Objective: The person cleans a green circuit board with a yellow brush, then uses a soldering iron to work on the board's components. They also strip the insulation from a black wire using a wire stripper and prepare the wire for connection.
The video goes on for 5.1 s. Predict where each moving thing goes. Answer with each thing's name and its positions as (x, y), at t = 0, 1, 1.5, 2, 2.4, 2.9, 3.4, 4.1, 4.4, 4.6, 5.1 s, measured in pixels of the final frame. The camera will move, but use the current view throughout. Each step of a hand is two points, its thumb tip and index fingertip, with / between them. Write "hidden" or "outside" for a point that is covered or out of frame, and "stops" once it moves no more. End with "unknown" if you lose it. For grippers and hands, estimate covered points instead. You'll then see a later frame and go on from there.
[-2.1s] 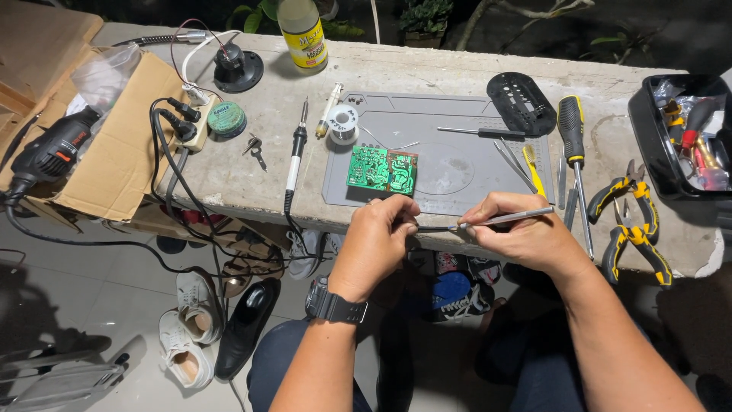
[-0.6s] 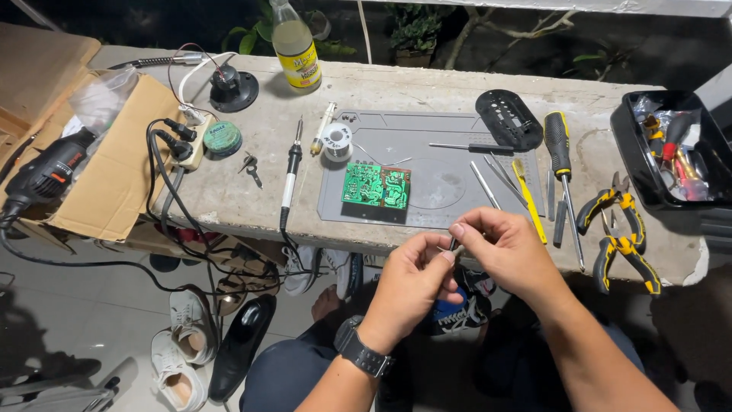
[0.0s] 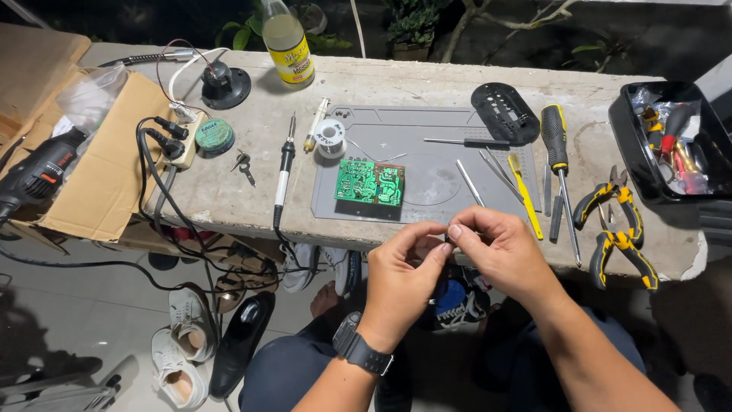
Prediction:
black two-core wire: (446, 238) (448, 238) (428, 237) (436, 236) (447, 247) (433, 254) (412, 248) (422, 245) (441, 239) (437, 238) (421, 242)
left hand: (448, 244)/(447, 229) (435, 226)/(428, 232) (417, 218)/(414, 218) (439, 244)/(435, 226) (447, 240)/(452, 228) (430, 232)/(440, 236) (401, 218)/(415, 225) (410, 228)/(422, 237) (420, 231)/(422, 229) (424, 241)/(425, 228) (419, 240)/(420, 243)
right hand: (453, 233)/(442, 238) (466, 220)/(463, 229) (455, 248)/(447, 256) (446, 234)/(440, 226) (447, 232)/(451, 230) (440, 238)/(440, 238) (428, 255)/(427, 256) (425, 244)/(423, 239) (439, 222)/(438, 222) (431, 224)/(431, 225) (418, 232)/(421, 229)

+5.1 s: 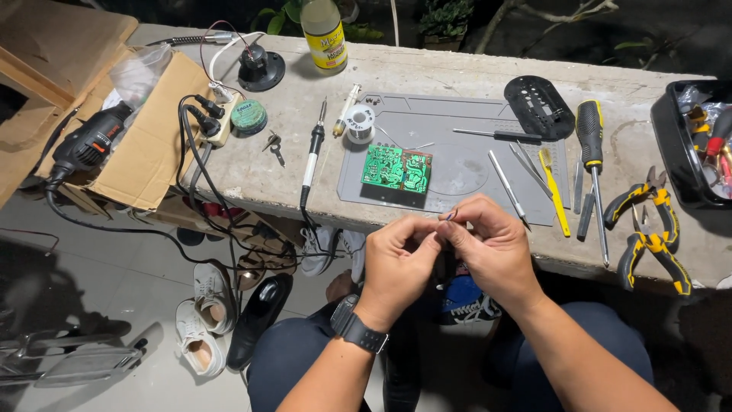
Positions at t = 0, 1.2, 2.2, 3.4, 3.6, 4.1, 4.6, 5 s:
black two-core wire: (445, 231) (446, 230) (454, 224) (437, 218) (445, 219) (431, 215) (442, 235) (449, 230)
left hand: (443, 229)/(445, 232) (439, 228)/(443, 221) (458, 231)/(456, 222) (435, 226)/(433, 219) (439, 229)/(436, 219) (429, 217)/(426, 206) (420, 211)/(421, 209) (419, 212)/(420, 213)
right hand: (442, 222)/(446, 219) (449, 216)/(447, 210) (456, 214)/(456, 213) (435, 212)/(438, 205) (442, 202)/(446, 196) (434, 219)/(433, 213) (435, 218)/(433, 211) (453, 202)/(451, 200)

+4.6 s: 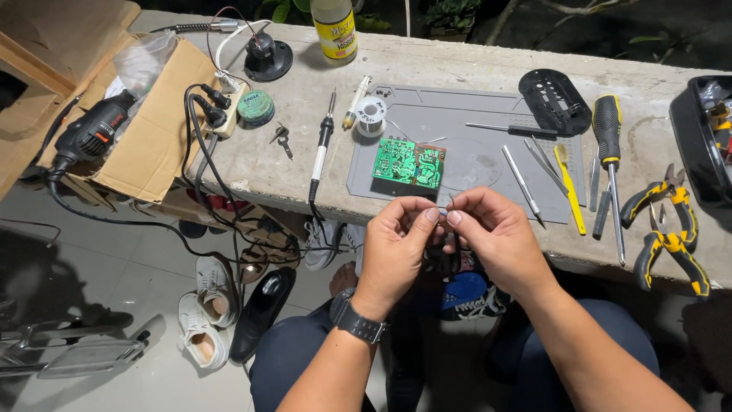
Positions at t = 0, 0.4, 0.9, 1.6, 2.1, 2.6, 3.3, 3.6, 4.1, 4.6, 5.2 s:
black two-core wire: (454, 232) (462, 227) (452, 225) (475, 222) (464, 223) (450, 219) (456, 217) (469, 204) (478, 201) (474, 203) (479, 200)
green circuit board: (409, 165) (409, 165) (409, 165) (409, 165) (409, 165) (409, 165) (409, 165) (409, 165) (416, 174) (423, 196) (425, 203)
left hand: (433, 208)/(434, 205) (432, 209)/(432, 209) (426, 203)/(427, 205) (409, 198)/(416, 188) (439, 202)/(448, 178) (442, 208)/(438, 211) (435, 196)/(436, 197) (423, 177)/(407, 164) (416, 198)/(382, 145) (412, 211)/(394, 188) (418, 208)/(415, 189)
right hand: (448, 215)/(445, 208) (466, 198)/(464, 196) (449, 219)/(451, 208) (475, 195)/(478, 188) (458, 211)/(464, 201) (448, 221)/(450, 209) (463, 215)/(463, 203) (473, 199)/(474, 190) (486, 198)/(493, 198) (477, 201)/(479, 195) (487, 195)/(487, 192)

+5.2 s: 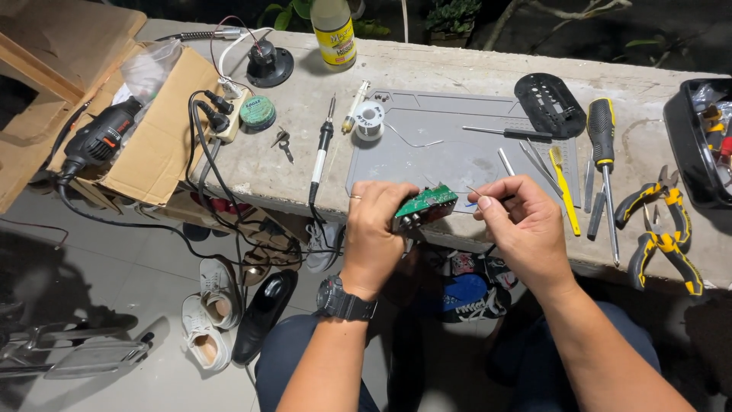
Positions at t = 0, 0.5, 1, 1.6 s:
black two-core wire: (477, 203) (469, 221) (279, 175) outside
green circuit board: (424, 206) (403, 179) (468, 195) (445, 200)
left hand: (417, 211)/(414, 192) (427, 201)/(401, 175) (459, 229)/(441, 197) (458, 227)/(439, 200)
right hand: (485, 198)/(485, 195) (476, 217)/(479, 211) (249, 156)/(249, 155) outside

